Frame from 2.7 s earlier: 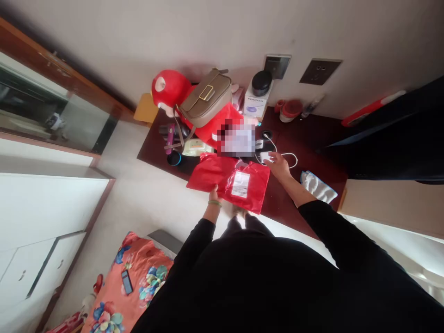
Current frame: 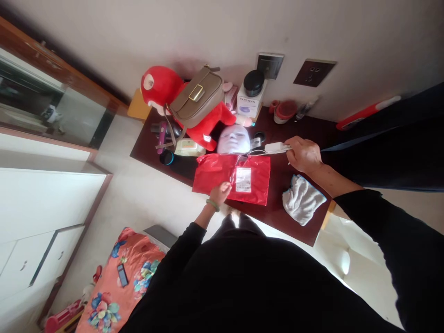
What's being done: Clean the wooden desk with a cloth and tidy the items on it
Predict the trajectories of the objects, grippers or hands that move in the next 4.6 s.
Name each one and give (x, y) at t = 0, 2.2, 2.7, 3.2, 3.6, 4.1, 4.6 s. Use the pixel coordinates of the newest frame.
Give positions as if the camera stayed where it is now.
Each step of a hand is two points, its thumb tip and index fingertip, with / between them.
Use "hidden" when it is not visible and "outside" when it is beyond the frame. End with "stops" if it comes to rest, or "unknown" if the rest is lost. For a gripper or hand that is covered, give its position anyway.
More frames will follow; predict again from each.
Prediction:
white charger with cable: (275, 148) (242, 151) (236, 150) (223, 161) (238, 171) stops
dark hanging fabric: (395, 143) (395, 143) (395, 143) (395, 143) (395, 143) hidden outside
right hand: (287, 150)/(282, 146) (244, 169)/(241, 166) (243, 154)/(244, 152) (287, 195)/(297, 186) (331, 138)/(323, 135) (439, 98)/outside (439, 77)/(380, 104)

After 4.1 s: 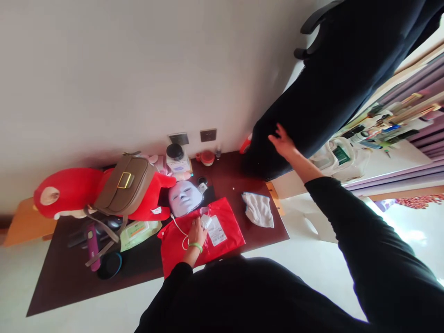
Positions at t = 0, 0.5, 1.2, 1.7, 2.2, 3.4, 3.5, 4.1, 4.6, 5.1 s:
white charger with cable: (205, 221) (206, 222) (218, 219) (218, 221) (218, 221) (222, 219) (219, 219) (211, 225) stops
white cloth with blue trim: (258, 209) (258, 209) (258, 209) (258, 209) (258, 209) (258, 209) (258, 209) (255, 196) (236, 186) (263, 206)
dark hanging fabric: (333, 88) (316, 110) (294, 129) (284, 138) (275, 146) stops
orange bottle with white cap: (246, 144) (246, 144) (246, 144) (246, 144) (249, 144) (198, 166) stops
left hand: (203, 228)/(204, 218) (204, 228)/(201, 218) (217, 226)/(213, 214) (217, 225)/(212, 215) (217, 226)/(212, 215) (220, 225)/(215, 215) (218, 226)/(214, 215) (210, 229)/(207, 218) stops
right hand: (267, 137)/(276, 124) (260, 130)/(251, 142) (255, 153)/(257, 159) unknown

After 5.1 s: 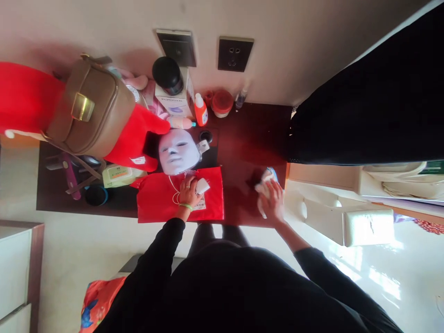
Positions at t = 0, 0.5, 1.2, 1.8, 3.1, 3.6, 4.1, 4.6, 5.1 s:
white charger with cable: (202, 186) (202, 188) (203, 189) (203, 188) hidden (192, 194) stops
white cloth with blue trim: (268, 190) (275, 122) (267, 128) (248, 179) (260, 145) (242, 151) (250, 169) (245, 178) (263, 157)
small clear spray bottle: (240, 99) (240, 99) (240, 99) (240, 99) (244, 118) (238, 163) (240, 187) (231, 203) (236, 188)
left hand: (199, 192)/(198, 181) (198, 193)/(198, 181) (198, 193)/(197, 182) (203, 193)/(198, 178) (251, 119)/(247, 117) (237, 160)/(235, 165) (234, 187)/(236, 184) (232, 185)/(239, 197) (240, 194)/(240, 181)
right hand: (261, 199)/(262, 182) (264, 118)/(279, 110) (253, 128)/(253, 119) (242, 181)/(237, 172) (250, 142)/(254, 134) (239, 139)/(234, 138) (240, 156)/(235, 154) (250, 172)/(246, 148) (264, 157)/(268, 133)

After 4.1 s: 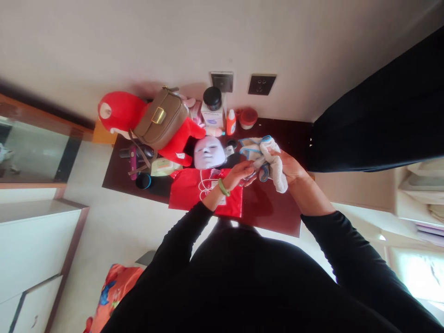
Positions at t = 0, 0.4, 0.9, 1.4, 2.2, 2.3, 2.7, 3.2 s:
white cloth with blue trim: (269, 159) (268, 199) (277, 199) hidden hidden (281, 246) (265, 219) (258, 144)
small clear spray bottle: (261, 170) (253, 179) (258, 166) (257, 166) (259, 151) (256, 153) (252, 162) (216, 157)
left hand: (256, 168)/(257, 172) (255, 165)/(259, 180) (261, 169)/(261, 166) (267, 170)/(258, 160) (264, 162)/(257, 154) (265, 164)/(256, 156) (261, 169)/(251, 160) (226, 156)/(216, 155)
right hand: (262, 148)/(258, 149) (269, 153)/(267, 141) (279, 140)/(283, 128) (274, 149)/(271, 139) (274, 162)/(260, 160) (272, 161)/(260, 168) (260, 168)/(249, 179) (256, 139)/(259, 141)

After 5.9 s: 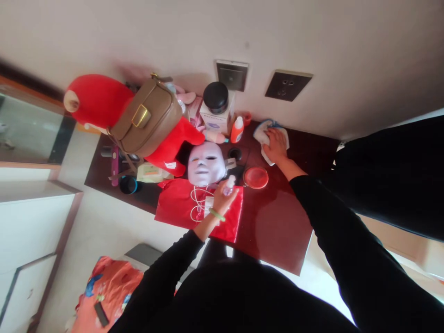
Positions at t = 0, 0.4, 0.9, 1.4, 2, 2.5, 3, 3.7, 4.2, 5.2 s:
white cloth with blue trim: (271, 140) (267, 146) (267, 146) (267, 146) (267, 146) (267, 139) (286, 150) (250, 136) (251, 142) (316, 149)
orange bottle with white cap: (237, 130) (237, 130) (237, 130) (237, 130) (237, 130) (237, 130) (240, 130) (229, 139) (220, 145) (239, 137)
small clear spray bottle: (228, 186) (226, 189) (228, 185) (244, 176) (246, 180) (221, 174) (236, 128) (221, 140) (210, 150) (226, 140)
small red tube: (247, 118) (248, 120) (270, 147) (261, 180) (258, 181) (253, 183) stops
left hand: (240, 188)/(234, 178) (235, 191)/(231, 183) (238, 188)/(233, 179) (254, 183)/(248, 169) (256, 188)/(252, 172) (237, 182)/(230, 171) (243, 133)/(235, 122) unknown
right hand: (263, 146)/(264, 135) (246, 128)/(247, 117) (269, 151)/(267, 142) (258, 188)/(264, 168) (252, 192)/(260, 170) (254, 143)/(257, 128) (271, 158)/(270, 144) (242, 144)/(234, 137) (242, 152)/(236, 145) (294, 148)/(299, 136)

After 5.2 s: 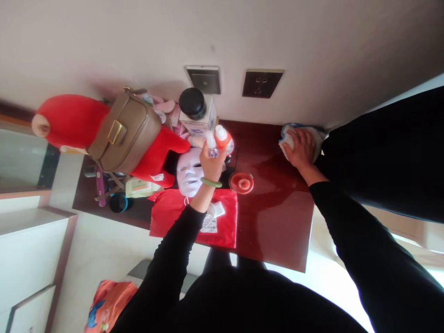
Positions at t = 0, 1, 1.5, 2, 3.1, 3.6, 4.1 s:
white cloth with blue trim: (302, 142) (309, 157) (247, 140) (268, 153) (288, 178) stops
orange bottle with white cap: (223, 140) (218, 137) (216, 136) (229, 125) (251, 121) stops
small clear spray bottle: (211, 144) (206, 141) (204, 139) (219, 125) (240, 119) (231, 117) (235, 118)
right hand: (281, 143)/(286, 131) (291, 155)/(305, 144) (237, 151)/(230, 140) (256, 160)/(252, 149) (271, 180)/(272, 168) stops

